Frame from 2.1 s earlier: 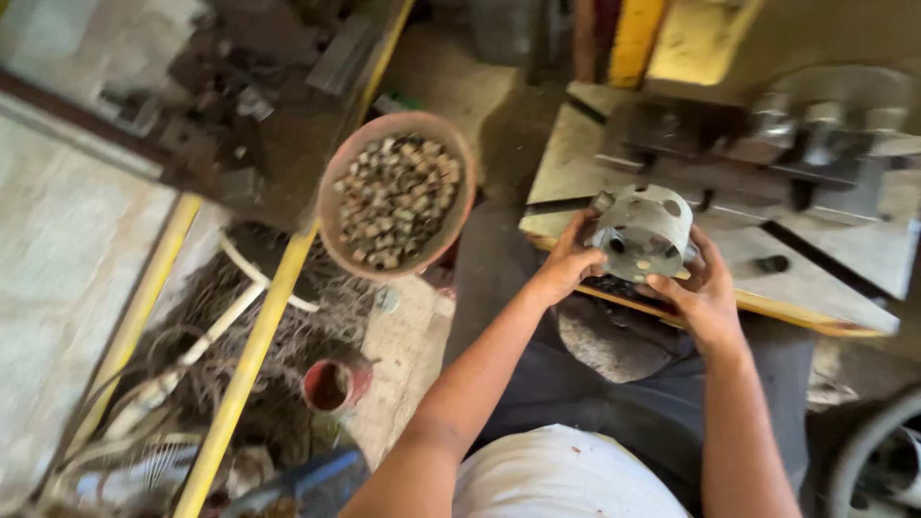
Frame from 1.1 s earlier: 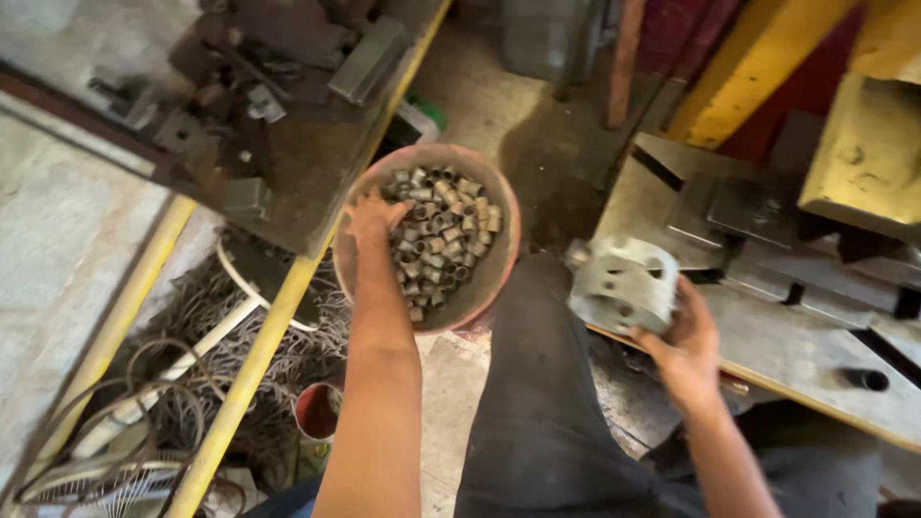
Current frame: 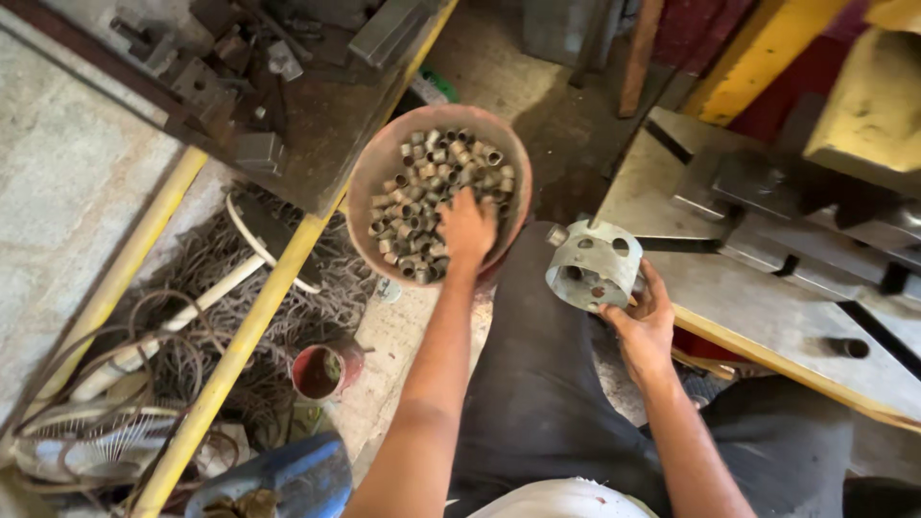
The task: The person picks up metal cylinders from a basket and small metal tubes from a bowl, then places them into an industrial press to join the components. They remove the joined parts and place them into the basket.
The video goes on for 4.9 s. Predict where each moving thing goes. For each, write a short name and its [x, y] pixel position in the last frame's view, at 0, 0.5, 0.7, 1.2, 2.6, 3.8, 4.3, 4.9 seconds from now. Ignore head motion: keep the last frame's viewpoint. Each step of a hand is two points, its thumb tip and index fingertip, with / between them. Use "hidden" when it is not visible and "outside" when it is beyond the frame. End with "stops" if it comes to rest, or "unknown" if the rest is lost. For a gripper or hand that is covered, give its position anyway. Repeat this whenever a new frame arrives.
perforated metal cylinder: [593, 266] [692, 290] [814, 291] outside [911, 212] outside stops
small metal tube: hidden [530, 209] [717, 258] hidden hidden hidden hidden hidden
left hand: [492, 203]/[471, 192] [552, 217]/[541, 193] [742, 277]/[745, 244] outside [915, 177]/[854, 178] outside/[884, 179] [877, 227]/[878, 148] [871, 223]/[879, 150]
right hand: [605, 308]/[635, 259] [699, 337]/[749, 290] [817, 342]/[891, 295] outside outside outside outside outside

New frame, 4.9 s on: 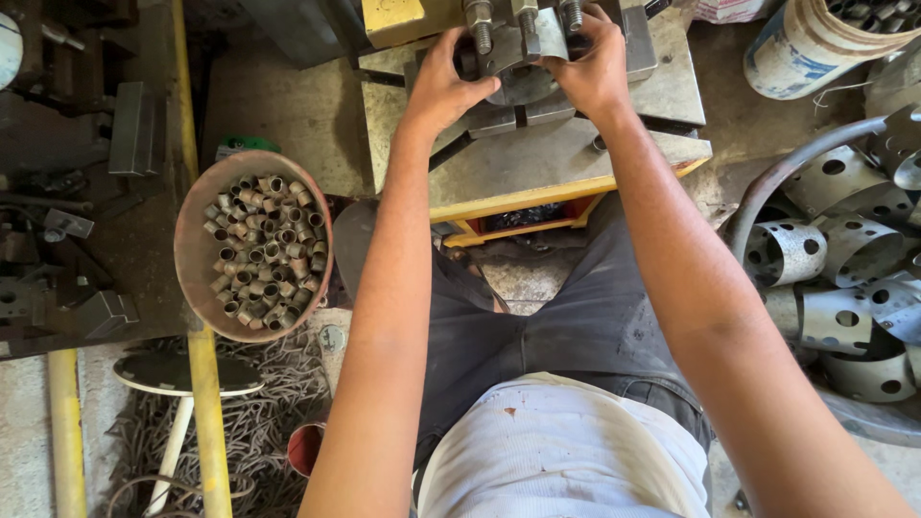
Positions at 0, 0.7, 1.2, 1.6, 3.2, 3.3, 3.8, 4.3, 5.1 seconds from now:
perforated metal cylinder: [522, 60] [528, 61] [531, 68] [582, 222] hidden hidden hidden hidden hidden
perforated metal cylinder: [784, 252] [784, 252] [784, 252] [784, 252] [784, 252] [784, 252] [851, 306] [880, 287] [515, 77]
small metal tube: hidden hidden hidden hidden hidden hidden [411, 223] [455, 227] [453, 99]
left hand: [495, 85]/[464, 24] [498, 89]/[464, 26] [502, 107]/[463, 33] [499, 214]/[469, 158] unknown
right hand: [532, 56]/[545, 25] [545, 62]/[552, 35] [547, 77]/[554, 33] [596, 232]/[613, 178] [898, 413]/[915, 415] [802, 332]/[844, 322] [871, 310]/[903, 300] [839, 293]/[867, 278] [527, 88]/[550, 34]

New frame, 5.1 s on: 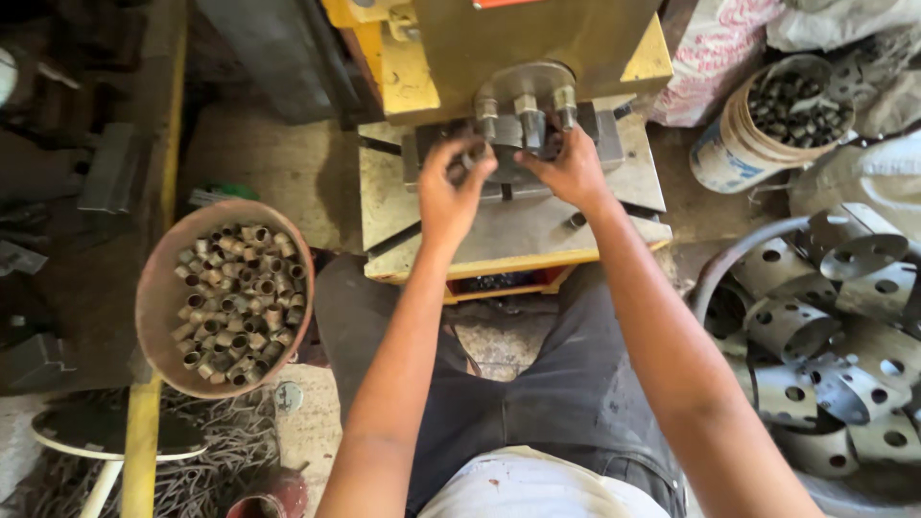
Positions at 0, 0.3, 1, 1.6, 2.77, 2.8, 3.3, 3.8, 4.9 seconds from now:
perforated metal cylinder: [515, 148] [519, 140] [521, 129] [520, 131] [514, 129] [515, 131] [516, 132] [522, 127] [523, 127]
left hand: [493, 164]/[478, 144] [486, 118]/[483, 105] [500, 104]/[477, 111] [506, 101]/[483, 104] stops
right hand: [524, 158]/[546, 115] [520, 144]/[544, 107] [526, 136]/[538, 105] [533, 130]/[548, 104] [525, 129]/[539, 103] [525, 127]/[540, 102] [523, 125]/[536, 105] [522, 126]/[536, 99] [527, 126]/[539, 97]

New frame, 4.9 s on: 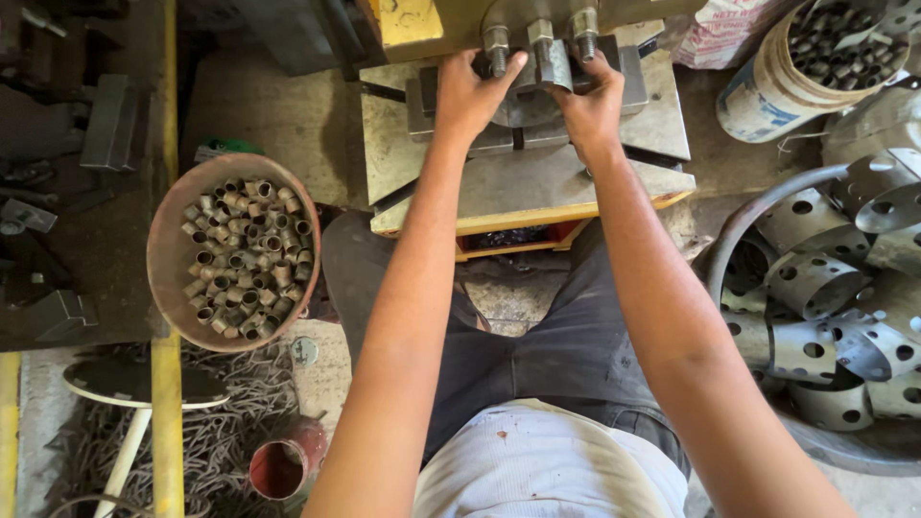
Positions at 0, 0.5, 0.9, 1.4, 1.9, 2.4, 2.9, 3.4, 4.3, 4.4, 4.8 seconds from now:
perforated metal cylinder: [535, 83] [529, 91] [530, 88] [536, 86] [535, 85] [535, 87] [529, 90] [516, 157] [479, 178] [507, 147] [574, 78]
small metal tube: hidden hidden hidden hidden hidden hidden hidden [482, 131] [437, 159] [463, 127] hidden
small metal tube: hidden hidden hidden hidden hidden hidden hidden hidden [382, 185] [430, 153] hidden
left hand: [524, 58]/[503, 55] [526, 53]/[496, 68] [529, 53]/[503, 60] [528, 76]/[503, 52] [520, 101]/[483, 33] [518, 103]/[494, 62] [515, 108]/[465, 55] [352, 186]/[339, 177] [398, 187]/[378, 154] [448, 161]/[429, 129] [560, 62]/[533, 52]
right hand: [542, 83]/[557, 49] [541, 85]/[557, 51] [538, 84]/[554, 54] [542, 82]/[558, 45] [544, 81]/[557, 52] [548, 84]/[555, 55] [540, 90]/[561, 45] [521, 181]/[539, 141] [493, 208]/[525, 138] [521, 178]/[560, 101] [570, 98]/[593, 45]

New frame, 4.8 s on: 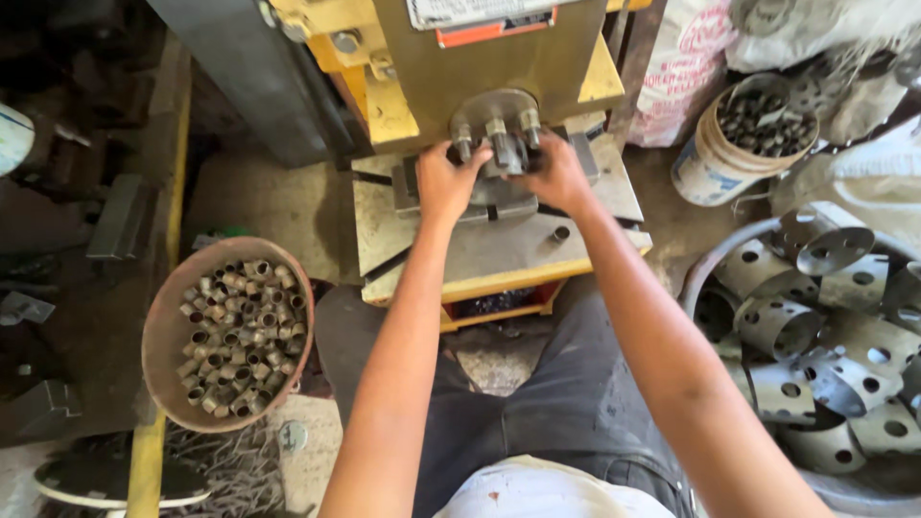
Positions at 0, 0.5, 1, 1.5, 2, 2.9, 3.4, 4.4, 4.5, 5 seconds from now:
perforated metal cylinder: [502, 163] [506, 155] [513, 144] [507, 143] [504, 144] [507, 145] [507, 143] [470, 221] [472, 215] [489, 168]
left hand: [487, 152]/[466, 146] [491, 135]/[474, 146] [496, 123]/[475, 136] [499, 122]/[479, 137] [498, 120]/[481, 122] [481, 161]/[460, 120] [486, 168]/[458, 120] [281, 306]/[278, 296] [278, 308]/[270, 298] [410, 204]/[399, 186]
right hand: [502, 178]/[514, 137] [513, 160]/[524, 130] [514, 145]/[529, 111] [511, 142]/[520, 122] [509, 145]/[516, 124] [517, 144]/[519, 125] [515, 148]/[535, 108] [481, 241]/[493, 189] [487, 233]/[497, 179] [508, 181]/[524, 140]

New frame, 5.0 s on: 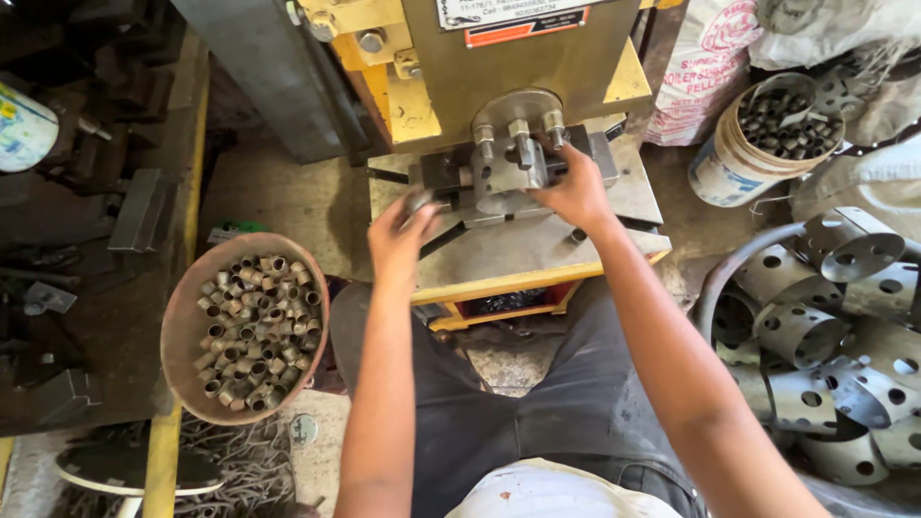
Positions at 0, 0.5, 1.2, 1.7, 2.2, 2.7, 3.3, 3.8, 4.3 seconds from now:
perforated metal cylinder: [509, 176] [522, 160] [525, 160] stops
left hand: [427, 210]/[417, 192] [508, 140]/[492, 140] [511, 138]/[493, 144] [512, 139]/[492, 150] [513, 137]/[493, 149] [519, 135]/[501, 141] [502, 175]/[473, 128] [502, 174]/[478, 123] [501, 175]/[470, 124]
right hand: [528, 190]/[547, 148] [531, 162]/[550, 137] [526, 162]/[540, 130] [527, 161]/[562, 112] [533, 157]/[551, 125] [539, 154]/[553, 130] [546, 153]/[553, 129] [545, 153]/[549, 133] [545, 154]/[548, 137]

